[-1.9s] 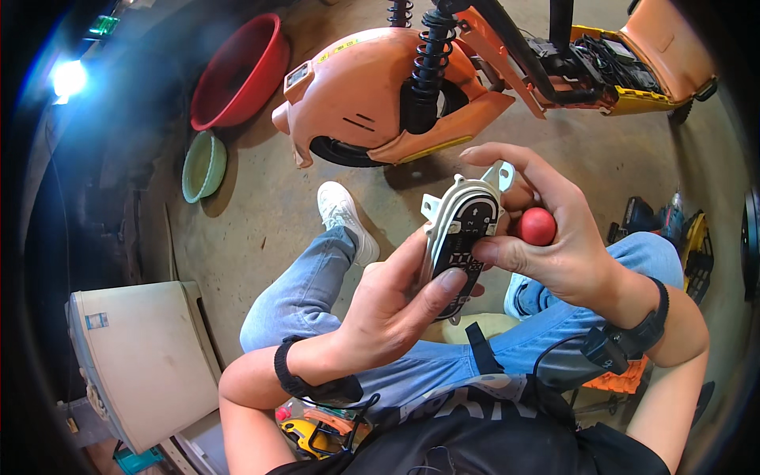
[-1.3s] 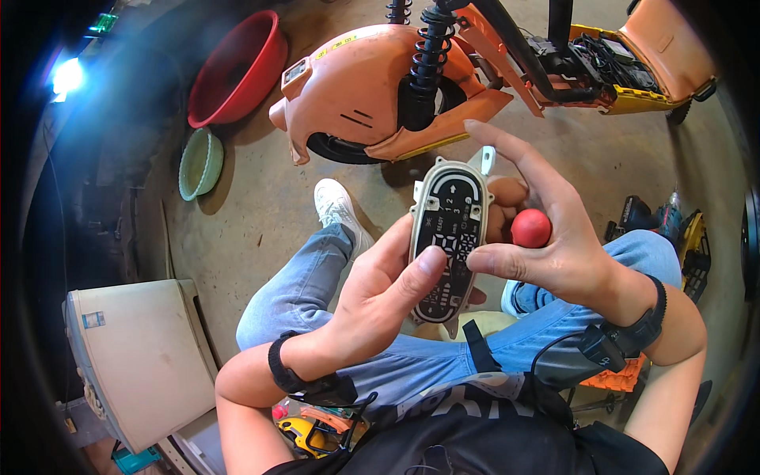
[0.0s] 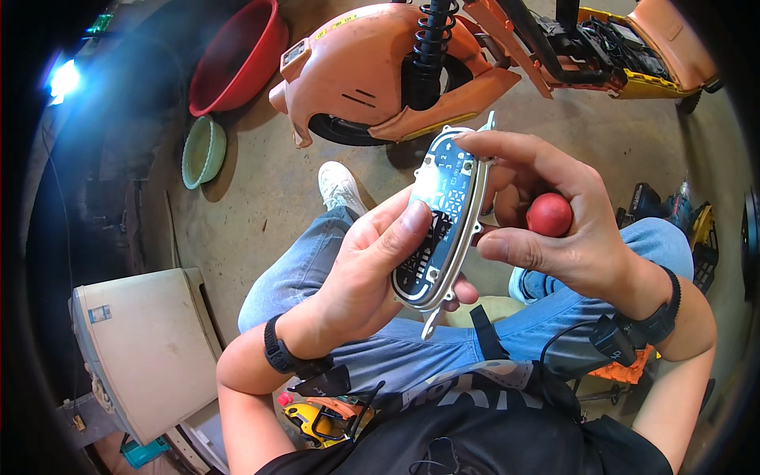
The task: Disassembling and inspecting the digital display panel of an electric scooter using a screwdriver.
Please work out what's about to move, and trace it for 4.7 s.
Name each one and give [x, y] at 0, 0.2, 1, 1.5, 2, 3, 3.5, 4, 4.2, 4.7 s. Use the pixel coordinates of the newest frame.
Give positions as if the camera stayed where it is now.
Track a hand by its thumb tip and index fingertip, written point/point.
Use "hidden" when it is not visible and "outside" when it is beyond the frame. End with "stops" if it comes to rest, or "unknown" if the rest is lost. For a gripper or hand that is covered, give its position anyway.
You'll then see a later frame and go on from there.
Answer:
oval digital display panel: [442, 222] [441, 220] [455, 217] [455, 216] [469, 220] [339, 118] [317, 123] [328, 108] [329, 107] [324, 124]
red and black screwdriver: [547, 215] [545, 216] [547, 218] [544, 211] [562, 209] [475, 197] hidden hidden hidden [469, 143]
left hand: [402, 200]/[463, 183] [415, 203]/[460, 183] [447, 238]/[455, 195] [450, 234]/[462, 201] [466, 236]/[481, 198] [332, 117]/[363, 115] [320, 131]/[359, 130] [336, 118]/[376, 120] [334, 118]/[369, 118] [302, 120]/[328, 100]
right hand: [483, 254]/[468, 135] [483, 253]/[469, 140] [483, 245]/[474, 138] [479, 236]/[473, 140] [510, 203]/[492, 146] [462, 177]/[464, 159] [462, 177]/[465, 162] [469, 180]/[469, 168] [470, 178]/[472, 166] [478, 112]/[478, 110]

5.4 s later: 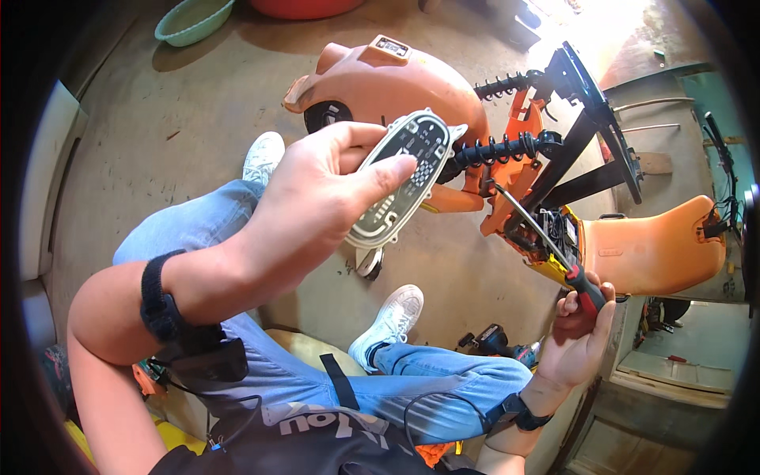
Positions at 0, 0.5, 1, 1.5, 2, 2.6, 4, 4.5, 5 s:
oval digital display panel: [400, 184] [433, 214] [436, 213] [436, 212] [444, 203] [435, 213] [440, 202] stops
red and black screwdriver: [560, 259] [545, 269] [526, 274] [528, 277] [526, 280] [521, 285] [548, 281] [539, 278] [536, 277]
left hand: [414, 159]/[409, 152] [437, 228]/[444, 213] [445, 237]/[452, 218] [429, 228]/[447, 219] [427, 239]/[449, 227] [422, 252]/[439, 236] [423, 232]/[424, 170] [419, 235]/[427, 176] [413, 240]/[426, 180]
right hand: [617, 306]/[603, 282] [605, 309]/[592, 285] [601, 312]/[586, 289] [602, 312]/[589, 290] [598, 310]/[590, 289] [596, 312]/[587, 289] [608, 356]/[602, 324] [599, 350]/[596, 312] [595, 347]/[593, 310]

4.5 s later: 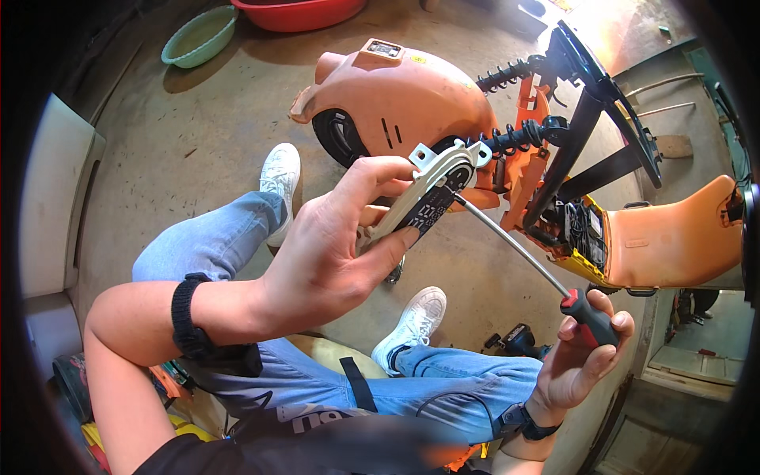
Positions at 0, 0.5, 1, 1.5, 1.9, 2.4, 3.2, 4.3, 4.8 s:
oval digital display panel: [427, 202] [428, 206] [417, 198] [414, 207] [413, 205] [410, 206] [413, 208] [409, 198] [408, 197]
red and black screwdriver: [550, 277] [546, 275] [532, 273] [528, 272] [526, 270] [522, 267] [526, 269] [517, 264] [515, 265]
left hand: [411, 237]/[413, 175] [407, 242]/[412, 180] [399, 234]/[404, 177] [398, 240]/[406, 187] [396, 239]/[406, 183] [398, 239]/[404, 186] [397, 242]/[406, 190] [390, 229]/[399, 176] [389, 230]/[396, 177]
right hand: [615, 355]/[613, 312] [610, 352]/[611, 309] [585, 364]/[601, 312] [597, 342]/[602, 288] [591, 340]/[598, 291] [586, 336]/[589, 287] [594, 330]/[598, 292] [575, 340]/[588, 290] [571, 339]/[586, 291]

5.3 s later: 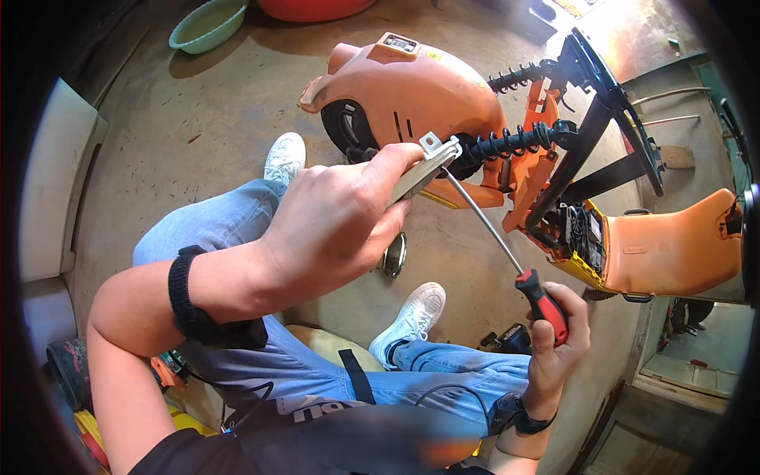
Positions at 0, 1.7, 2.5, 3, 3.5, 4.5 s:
oval digital display panel: [420, 175] [433, 158] [439, 160] [444, 162] [449, 163] [454, 167]
red and black screwdriver: [509, 256] [495, 261] [499, 261] [494, 263] [493, 269] [495, 273]
left hand: [395, 205]/[411, 157] [391, 191]/[425, 147] [396, 191]/[431, 149] [399, 194]/[432, 149] [398, 197]/[431, 154] [402, 204]/[436, 161]
right hand: [540, 325]/[551, 288] [497, 323]/[515, 285] [507, 318]/[502, 294] [507, 334]/[488, 314] [509, 323]/[482, 308] [504, 326]/[481, 312]

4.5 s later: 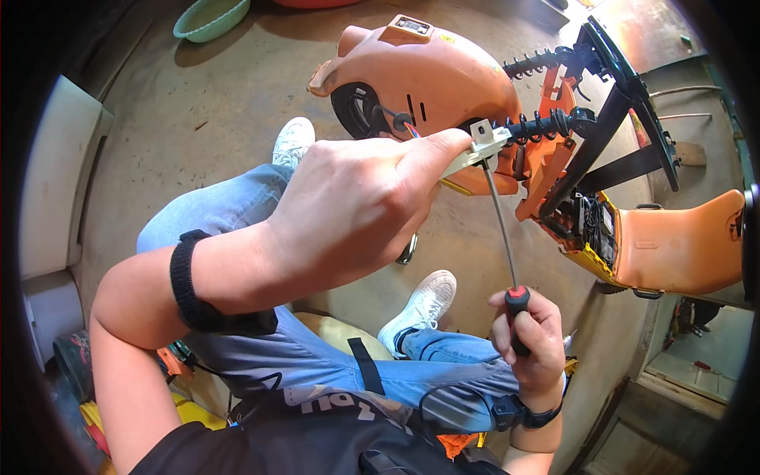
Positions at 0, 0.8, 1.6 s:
oval digital display panel: [473, 151] [457, 163] [450, 169]
right hand: [519, 318]/[495, 303] [509, 305]/[504, 290] [525, 306]/[495, 292]

